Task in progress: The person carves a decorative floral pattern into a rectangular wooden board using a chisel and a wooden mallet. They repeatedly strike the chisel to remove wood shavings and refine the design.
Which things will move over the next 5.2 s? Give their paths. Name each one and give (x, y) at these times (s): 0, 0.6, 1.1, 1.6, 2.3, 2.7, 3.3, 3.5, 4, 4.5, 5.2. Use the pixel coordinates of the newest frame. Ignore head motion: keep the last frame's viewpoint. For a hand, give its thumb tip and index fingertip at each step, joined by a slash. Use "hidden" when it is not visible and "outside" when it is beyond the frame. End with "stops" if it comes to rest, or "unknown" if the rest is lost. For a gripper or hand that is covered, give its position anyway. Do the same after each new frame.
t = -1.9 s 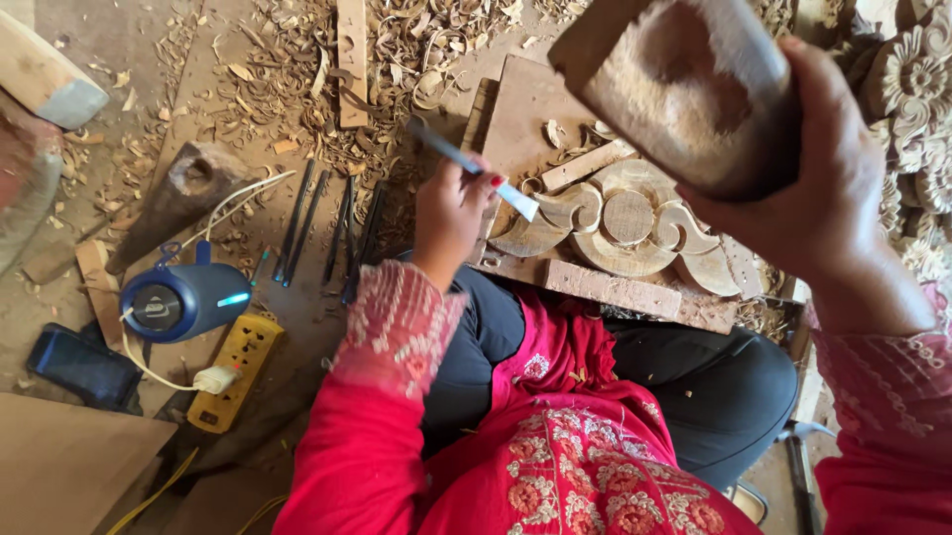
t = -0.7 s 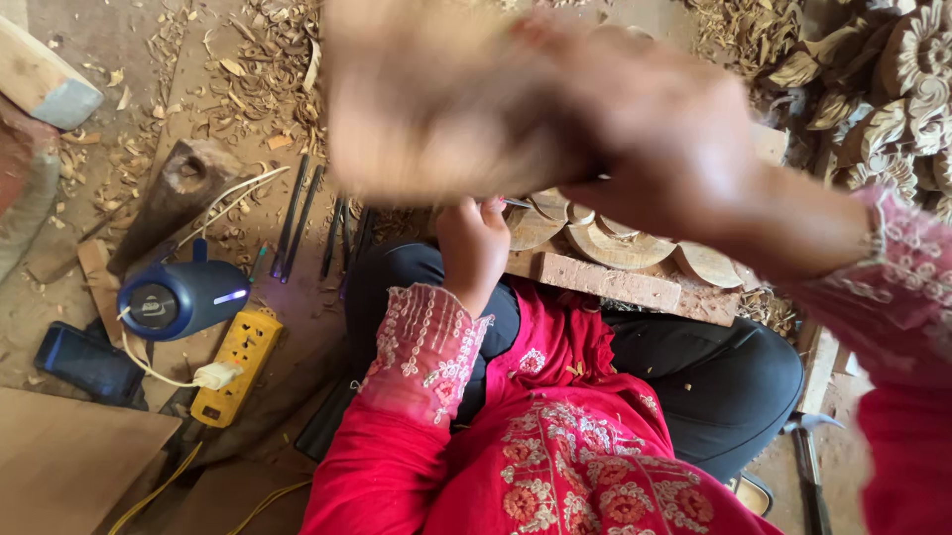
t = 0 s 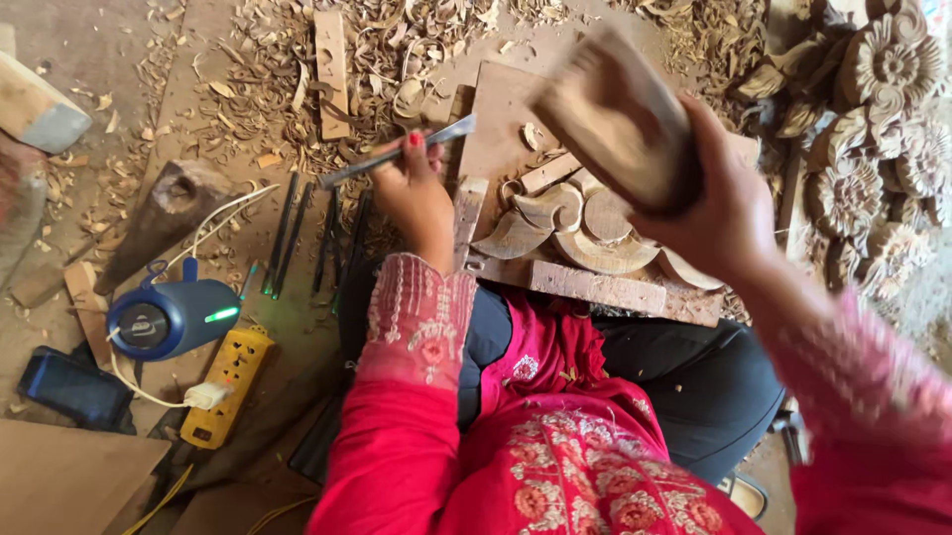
flat steel chisel: (399, 152) (456, 165) (478, 150) (487, 154) (365, 193) (442, 185) (428, 190) (440, 165) (470, 123) (500, 115) (498, 230)
tapered wooden mallet: (625, 126) (654, 190) (627, 116) (632, 167) (637, 221) (616, 204) stops
wooden board with floral carving: (602, 201) (602, 201) (602, 201) (602, 201) (602, 201) (602, 201) (573, 192) (573, 177) (616, 164) (645, 149) (600, 140)
left hand: (417, 130)/(424, 139) (469, 167)/(459, 162) (488, 167)/(488, 161) (498, 171)/(496, 169) (396, 191)/(385, 188) (462, 190)/(449, 185) (432, 190)/(407, 180) (449, 175)/(409, 171) (482, 126)/(453, 116) (504, 121)/(477, 110) (497, 236)/(460, 237)
right hand: (632, 217)/(685, 103) (651, 266)/(709, 178) (628, 199)/(696, 91) unknown

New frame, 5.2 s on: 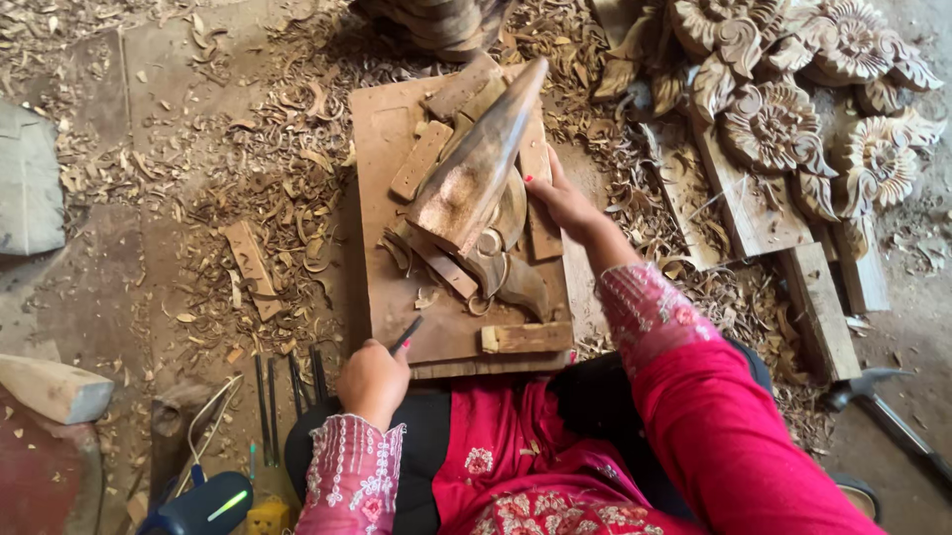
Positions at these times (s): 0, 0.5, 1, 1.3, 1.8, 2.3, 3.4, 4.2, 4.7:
flat steel chisel: (403, 337) (394, 321) (428, 315) (630, 388) (620, 369) (605, 346) (608, 337) (600, 318) (595, 306)
tapered wooden mallet: (479, 163) (496, 189) (746, 363) (747, 426) (751, 413) (707, 434) (805, 443) (892, 499) (712, 382)
left hand: (400, 344)/(375, 357) (399, 330)/(383, 343) (439, 334)/(433, 332) (640, 419)/(652, 410) (651, 417)/(635, 404) (649, 397)/(633, 386) (651, 365)/(637, 363) (651, 341)/(643, 341) (655, 317)/(643, 316)
right hand: (531, 181)/(547, 139) (498, 231)/(464, 173) (727, 394)/(793, 349) (711, 450)/(800, 415) (707, 449)/(806, 417) (672, 502)/(741, 438) (728, 487)/(751, 439) (781, 470)/(796, 416) (727, 438)/(777, 376)

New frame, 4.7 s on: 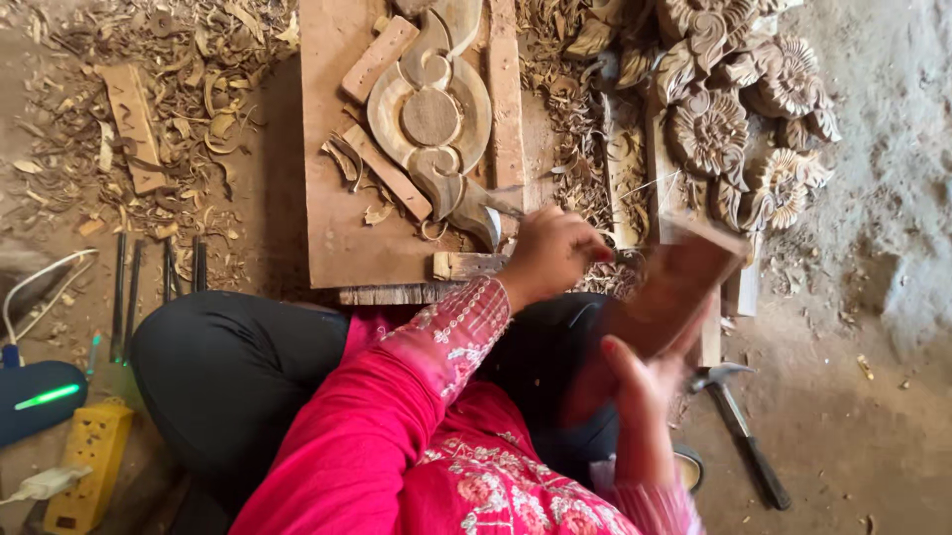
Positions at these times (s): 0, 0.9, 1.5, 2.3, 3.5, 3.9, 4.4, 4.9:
flat steel chisel: (553, 233) (559, 223) (555, 205) (524, 202) (543, 322) (523, 319) (525, 301) (518, 283)
tapered wooden mallet: (662, 312) (761, 311) (678, 242) (670, 226) (669, 344) (673, 370) (689, 485) (587, 372)
left hand: (610, 252)/(597, 250) (616, 243)/(599, 241) (614, 209)/(597, 212) (587, 180)/(583, 186) (573, 386)/(564, 374) (548, 375)/(534, 364) (547, 344)/(537, 340) (546, 339)/(541, 336)
right hand: (659, 366)/(710, 318) (698, 328)/(732, 275) (672, 293)/(717, 238) (653, 277)/(719, 178) (624, 374)/(716, 351) (620, 414)/(738, 386) (549, 453)/(639, 407) (546, 439)/(631, 402)

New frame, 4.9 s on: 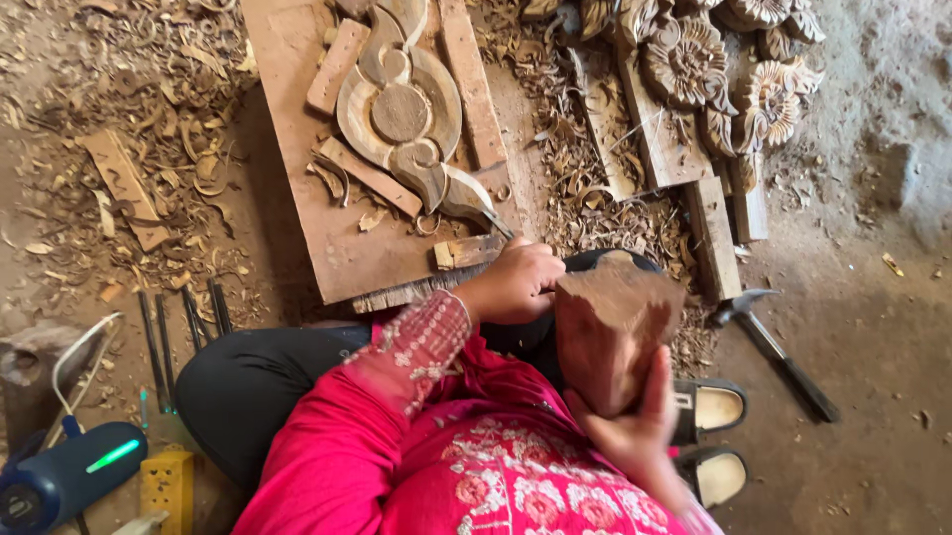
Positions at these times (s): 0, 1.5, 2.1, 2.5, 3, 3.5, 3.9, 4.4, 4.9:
flat steel chisel: (533, 260) (556, 264) (499, 226) (556, 252) (555, 236) (568, 251) (560, 236) (574, 239) (557, 227)
tapered wooden mallet: (616, 334) (723, 324) (612, 301) (786, 309) (789, 323) (795, 310) (689, 290) (802, 331) (688, 281)
left hand: (570, 309)/(565, 307) (595, 307)/(582, 294) (572, 259)/(573, 254) (614, 290)/(589, 282) (605, 261)/(588, 260) (620, 293)/(595, 284) (614, 252)/(595, 258) (629, 266)/(605, 264) (622, 246)/(599, 249)
right hand: (587, 405)/(664, 355) (651, 370)/(764, 328) (604, 359)/(691, 286) (711, 365)/(828, 328) (667, 354)/(702, 298) (743, 363)/(807, 316) (644, 349)/(739, 285) (772, 364)/(795, 305) (671, 349)/(739, 287)

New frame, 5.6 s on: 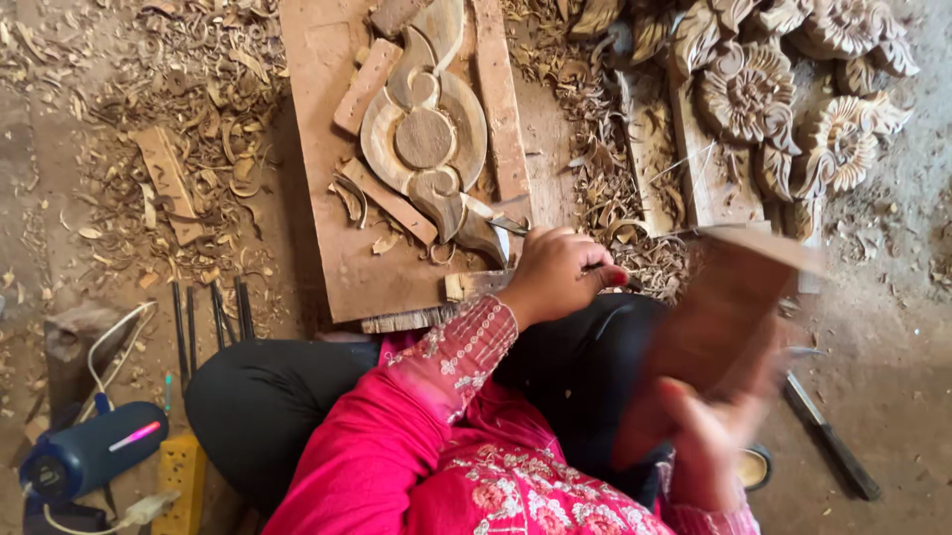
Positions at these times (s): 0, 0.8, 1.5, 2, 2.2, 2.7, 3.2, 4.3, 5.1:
flat steel chisel: (558, 253) (563, 232) (552, 222) (538, 206) (546, 214) (393, 199) (437, 155) (458, 176) (546, 175)
tapered wooden mallet: (714, 334) (741, 297) (698, 271) (677, 232) (745, 259) (673, 315) (671, 305) (655, 98) (775, 166)
left hand: (626, 278)/(605, 277) (624, 245)/(607, 247) (623, 222)/(605, 225) (614, 196)/(601, 205) (628, 239)/(622, 245) (429, 210)/(425, 207) (460, 169)/(445, 167) (489, 191)/(487, 188) (579, 155)/(566, 188)
right hand: (669, 382)/(736, 324) (695, 352)/(752, 280) (669, 315)/(755, 230) (669, 291)/(744, 187) (704, 309)/(797, 229) (650, 362)/(739, 294) (647, 353)/(734, 283) (623, 203)/(722, 103) (702, 231)/(809, 164)

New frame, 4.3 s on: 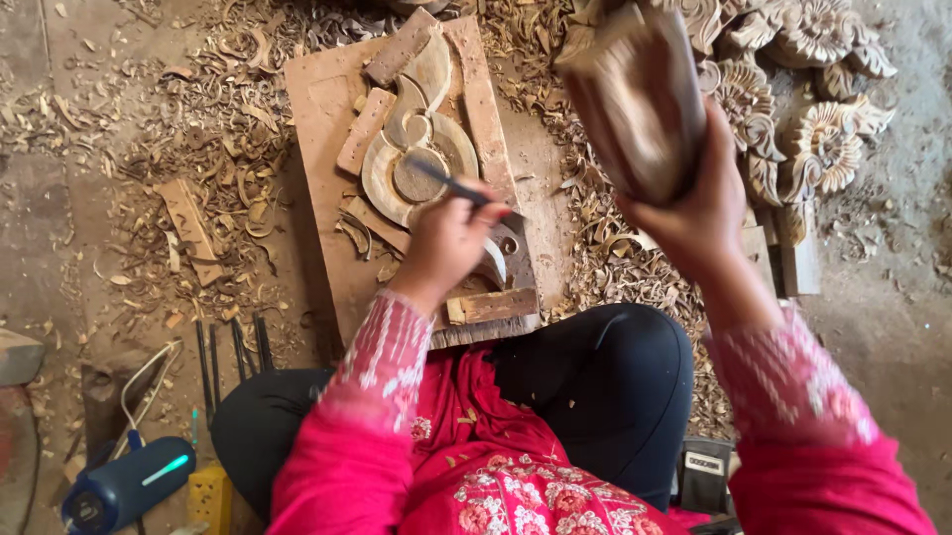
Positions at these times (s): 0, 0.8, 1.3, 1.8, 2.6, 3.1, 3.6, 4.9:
flat steel chisel: (464, 192) (544, 186) (537, 179) (551, 208) (541, 175) (561, 260) (554, 268) (536, 278)
tapered wooden mallet: (640, 107) (756, 160) (664, 141) (718, 199) (757, 95) (725, 236) (697, 321) (694, 331)
left hand: (494, 204)/(491, 201) (575, 165)/(565, 198) (570, 161)/(560, 193) (596, 192)/(569, 219) (564, 153)/(557, 184) (614, 276)/(584, 268) (598, 283)/(575, 279) (573, 294)/(558, 289)
right hand: (620, 205)/(701, 107) (696, 226)/(786, 156) (653, 221)/(717, 134) (684, 247)/(769, 182) (682, 176)/(764, 92) (690, 282)/(766, 216) (673, 369)/(748, 308) (638, 402)/(735, 320)

